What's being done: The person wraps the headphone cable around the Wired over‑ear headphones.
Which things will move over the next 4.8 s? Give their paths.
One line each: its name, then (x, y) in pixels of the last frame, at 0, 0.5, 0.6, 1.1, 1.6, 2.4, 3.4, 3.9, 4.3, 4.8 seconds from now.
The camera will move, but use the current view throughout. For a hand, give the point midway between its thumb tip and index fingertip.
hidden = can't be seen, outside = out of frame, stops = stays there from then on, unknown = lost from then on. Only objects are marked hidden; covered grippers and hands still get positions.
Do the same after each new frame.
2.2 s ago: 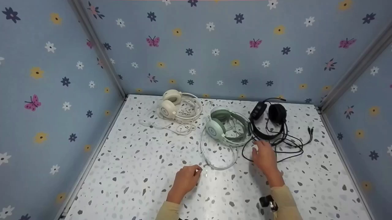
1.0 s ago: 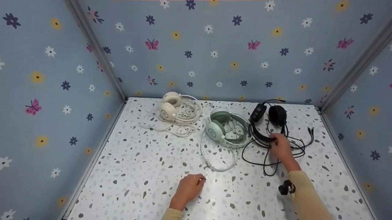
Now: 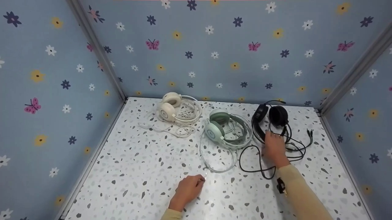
black wired over-ear headphones: (271, 120) (271, 122) (272, 122) (272, 125) (265, 131) (232, 130) (258, 116) (246, 143) (236, 173) (243, 178)
left hand: (200, 178) (201, 179) (200, 178) (200, 179) (205, 174) (209, 153) (215, 181) (203, 144) (203, 127) (205, 140)
right hand: (261, 136) (278, 120) (280, 118) (297, 112) (305, 129) (267, 139) (283, 124) (265, 132) (251, 149) (267, 149)

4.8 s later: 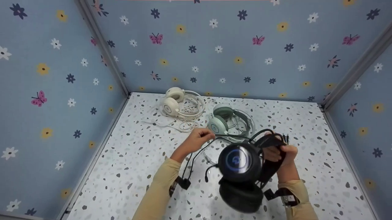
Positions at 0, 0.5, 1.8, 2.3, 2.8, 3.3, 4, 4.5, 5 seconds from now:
black wired over-ear headphones: (248, 170) (266, 126) (267, 155) (256, 164) (285, 107) (286, 105) (281, 118) (268, 161) (263, 166)
left hand: (210, 133) (215, 167) (185, 118) (186, 119) (197, 159) (202, 170) (181, 159) (178, 103) (195, 127)
right hand: (272, 141) (299, 130) (275, 137) (285, 138) (313, 122) (314, 117) (296, 108) (276, 136) (289, 131)

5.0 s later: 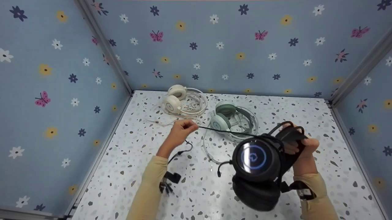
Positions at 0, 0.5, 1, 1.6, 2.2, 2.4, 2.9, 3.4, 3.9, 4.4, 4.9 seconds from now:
black wired over-ear headphones: (262, 166) (277, 108) (277, 108) (267, 126) (254, 176) (250, 177) (246, 150) (244, 131) (244, 134) (241, 135) (235, 139)
left hand: (195, 125) (210, 160) (207, 164) (210, 160) (209, 134) (207, 136) (215, 151) (225, 157) (223, 150) (221, 149) (216, 146)
right hand: (289, 131) (308, 121) (307, 118) (289, 119) (267, 149) (267, 146) (280, 139) (276, 140) (269, 153) (263, 159) (252, 164)

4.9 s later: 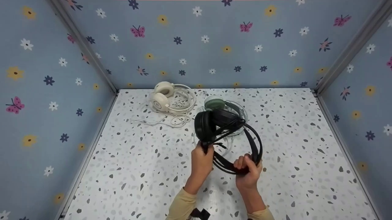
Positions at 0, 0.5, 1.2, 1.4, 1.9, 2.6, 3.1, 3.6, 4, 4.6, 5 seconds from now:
black wired over-ear headphones: (225, 134) (220, 137) (235, 130) (252, 130) (276, 130) (274, 128) (264, 125) stops
mint green wired over-ear headphones: (218, 106) (218, 106) (218, 106) (218, 106) (218, 106) (218, 106) (218, 106) (218, 106) (218, 106) (218, 112) (212, 113)
left hand: (206, 143) (197, 145) (213, 137) (229, 134) (258, 130) (259, 133) (247, 135) (202, 149) (192, 155) (201, 164) (199, 164)
right hand: (243, 158) (236, 158) (230, 201) (230, 206) (211, 180) (212, 171) (222, 169) (231, 166) (231, 151) (227, 128) (214, 133)

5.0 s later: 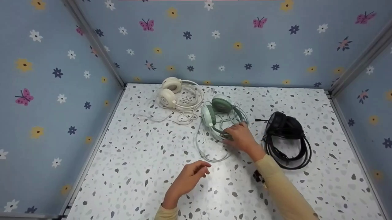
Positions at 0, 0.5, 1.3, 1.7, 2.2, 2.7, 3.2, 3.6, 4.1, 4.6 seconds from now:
mint green wired over-ear headphones: (222, 116) (225, 116) (228, 126) (236, 120) (249, 115) (247, 113) (287, 96) (275, 90) (273, 100) (272, 105)
left hand: (205, 164) (205, 165) (201, 162) (199, 160) (201, 151) (218, 127) (221, 165) (234, 170) (217, 176) (216, 188)
right hand: (221, 133) (224, 133) (232, 134) (251, 119) (279, 120) (284, 127) (313, 121) (292, 117) (300, 110) (287, 109)

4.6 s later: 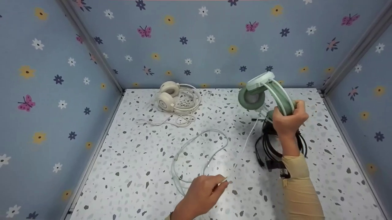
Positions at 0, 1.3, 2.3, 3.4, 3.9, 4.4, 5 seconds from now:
mint green wired over-ear headphones: (265, 95) (241, 140) (278, 86) (259, 113) (249, 154) (271, 148) (275, 91)
left hand: (216, 183) (196, 84) (205, 152) (202, 131) (192, 106) (192, 128) (207, 155)
right hand: (280, 105) (264, 125) (302, 104) (271, 95) (255, 127) unknown

